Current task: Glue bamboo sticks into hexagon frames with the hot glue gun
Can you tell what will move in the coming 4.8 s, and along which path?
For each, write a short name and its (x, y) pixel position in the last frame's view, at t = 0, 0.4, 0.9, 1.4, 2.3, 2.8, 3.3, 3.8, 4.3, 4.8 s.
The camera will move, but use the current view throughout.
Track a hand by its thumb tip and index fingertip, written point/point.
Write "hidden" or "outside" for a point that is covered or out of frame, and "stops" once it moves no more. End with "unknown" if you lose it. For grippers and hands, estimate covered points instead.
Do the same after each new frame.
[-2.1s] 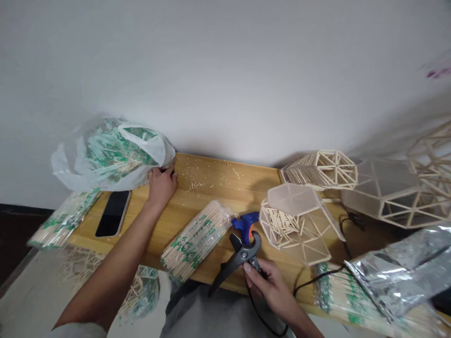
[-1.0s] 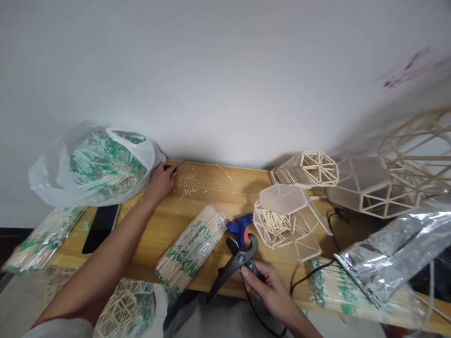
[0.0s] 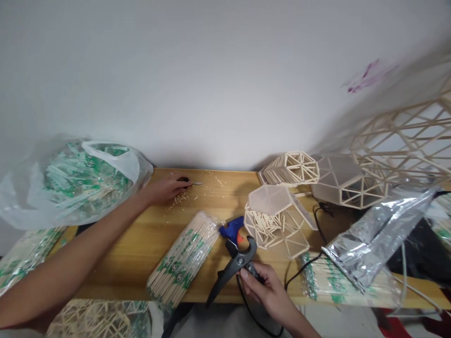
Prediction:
small black-handled scissors: (189, 182) (194, 171) (200, 171) (205, 180) (212, 182) (214, 206) (195, 197) (199, 180) (193, 185) (200, 181)
gray pruning shears: (240, 261) (243, 261) (244, 261) (244, 259) (244, 259) (246, 264) (244, 262) (247, 263) stops
bunch of tiny bamboo offcuts: (185, 196) (184, 196) (184, 195) (183, 197) (209, 193) (191, 195) (186, 192) (192, 195) (187, 197) (188, 198)
left hand: (185, 187)/(193, 184) (193, 178)/(200, 175) (197, 176)/(204, 173) (201, 183)/(210, 181) (207, 187)/(219, 182) (211, 213)/(217, 207) (190, 205)/(195, 202) (199, 181)/(207, 182) (190, 186)/(198, 190) (194, 182)/(204, 186)
right hand: (241, 269)/(248, 290) (243, 269)/(251, 292) (245, 269)/(252, 292) (245, 266)/(252, 288) (247, 268)/(253, 291) (246, 274)/(252, 295) (245, 271)/(253, 291) (248, 273)/(255, 293) stops

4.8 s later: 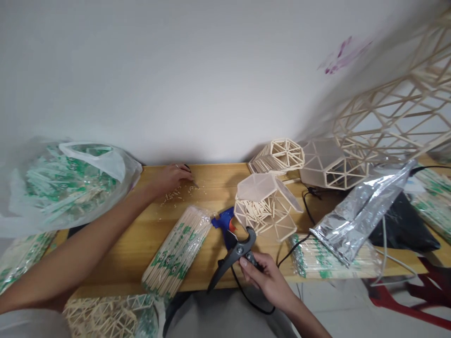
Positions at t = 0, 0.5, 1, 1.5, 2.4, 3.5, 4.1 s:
small black-handled scissors: (190, 177) (201, 181) (150, 191) (138, 228) (137, 221) (162, 201) (168, 193)
gray pruning shears: (240, 251) (237, 253) (236, 251) (234, 252) (230, 252) stops
left hand: (184, 178)/(194, 181) (193, 184)/(205, 188) (151, 192)/(155, 186) (145, 227)/(137, 220) (147, 223)/(142, 214) (162, 205)/(168, 198) (170, 196)/(174, 193)
right hand: (239, 259)/(249, 278) (237, 262)/(246, 281) (236, 260)/(245, 278) (234, 262)/(242, 278) (230, 260)/(240, 277) stops

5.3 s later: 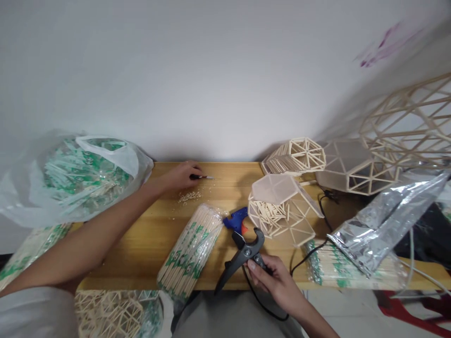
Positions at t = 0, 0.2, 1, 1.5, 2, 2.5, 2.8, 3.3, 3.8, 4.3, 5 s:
small black-handled scissors: (199, 177) (203, 181) (190, 170) (186, 169) stops
gray pruning shears: (247, 252) (250, 251) (247, 252) (248, 251) (250, 253) (247, 259) (235, 254) (209, 238) (217, 167) (230, 177) (230, 177)
plastic pack of bamboo chopsticks: (191, 250) (191, 250) (191, 250) (192, 250) (179, 238) (147, 181) stops
left hand: (196, 180)/(205, 179) (200, 185)/(209, 187) (186, 172)/(192, 169) (201, 227)/(187, 233) (188, 215)/(175, 217) (154, 161)/(146, 163) (159, 180)/(160, 180) (200, 243)/(201, 253) (210, 169)/(208, 182) (212, 184)/(216, 188) (192, 205)/(180, 186)
right hand: (248, 261)/(257, 281) (249, 259)/(256, 280) (248, 261)/(256, 281) (248, 260)/(255, 278) (250, 263)/(255, 279) (247, 269)/(252, 281) (238, 263)/(233, 273) (210, 248)/(206, 255) (228, 259)/(223, 259) (208, 241)/(201, 244) (191, 200)/(190, 188)

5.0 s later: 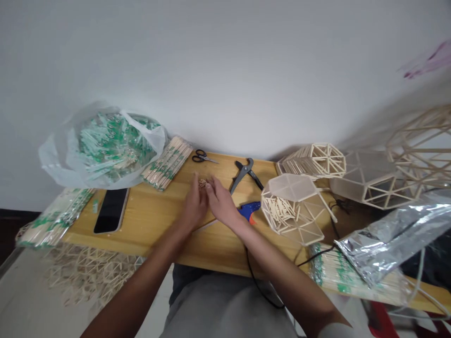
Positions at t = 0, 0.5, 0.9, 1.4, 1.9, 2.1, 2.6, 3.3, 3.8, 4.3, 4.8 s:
left hand: (206, 191)/(196, 172) (207, 186)/(209, 183) (207, 183)/(207, 185) (163, 159)/(161, 158) (116, 132)/(115, 130) (116, 130)/(108, 131) (160, 170)/(157, 173) (203, 190)/(204, 188) (197, 184)/(198, 184) (112, 126)/(109, 122) (116, 127)/(112, 131)
right hand: (207, 185)/(206, 175) (221, 207)/(215, 205) (230, 220)/(223, 221) (234, 223)/(228, 226) (224, 229)/(221, 232) (224, 230)/(222, 234) (215, 200)/(208, 193) (219, 190)/(213, 183) (229, 214)/(223, 213) (222, 223)/(217, 223) (223, 224)/(219, 227)

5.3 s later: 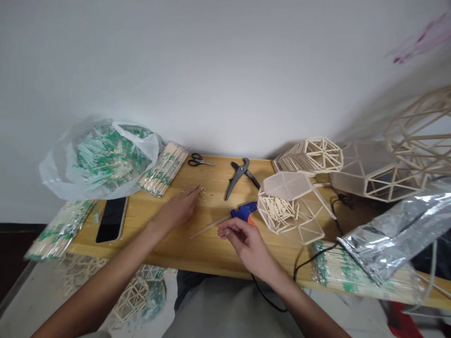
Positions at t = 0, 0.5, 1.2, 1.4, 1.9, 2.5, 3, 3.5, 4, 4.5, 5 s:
left hand: (194, 197)/(203, 187) (196, 198)/(205, 186) (196, 200)/(199, 191) (199, 197)/(201, 196) (184, 187)/(184, 187) (117, 142)/(112, 147) (191, 197)/(192, 197) (197, 198)/(199, 195) (191, 191)/(193, 193) (101, 140)/(98, 134) (114, 170)/(116, 178)
right hand: (222, 229)/(219, 232) (222, 230)/(219, 234) (224, 230)/(221, 235) (224, 231)/(221, 234) (227, 232)/(224, 236) (224, 232)/(218, 235) (231, 243)/(221, 248) (223, 244)/(215, 246) (227, 247)/(213, 247) (221, 245)/(215, 247) (135, 152)/(121, 154)

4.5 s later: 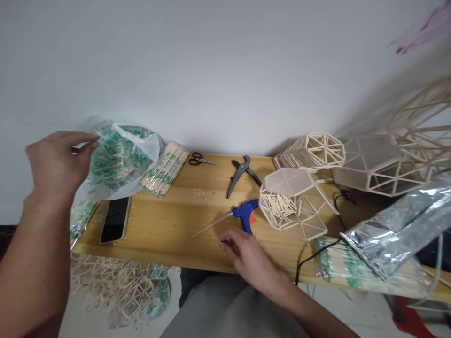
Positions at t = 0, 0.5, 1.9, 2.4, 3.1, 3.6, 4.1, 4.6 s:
left hand: (102, 141)/(99, 134) (115, 169)/(118, 178) (112, 215)/(111, 217) (84, 159)/(82, 153) (191, 197)/(194, 194) (201, 197)/(201, 192) (201, 195)/(203, 196) (127, 163)/(126, 158)
right hand: (224, 242)/(218, 244) (136, 151)/(122, 154) (214, 194)/(206, 192) (191, 208)/(185, 193) (219, 208)/(211, 205) (232, 239)/(223, 238) (237, 241)/(227, 239) (238, 241)/(229, 241)

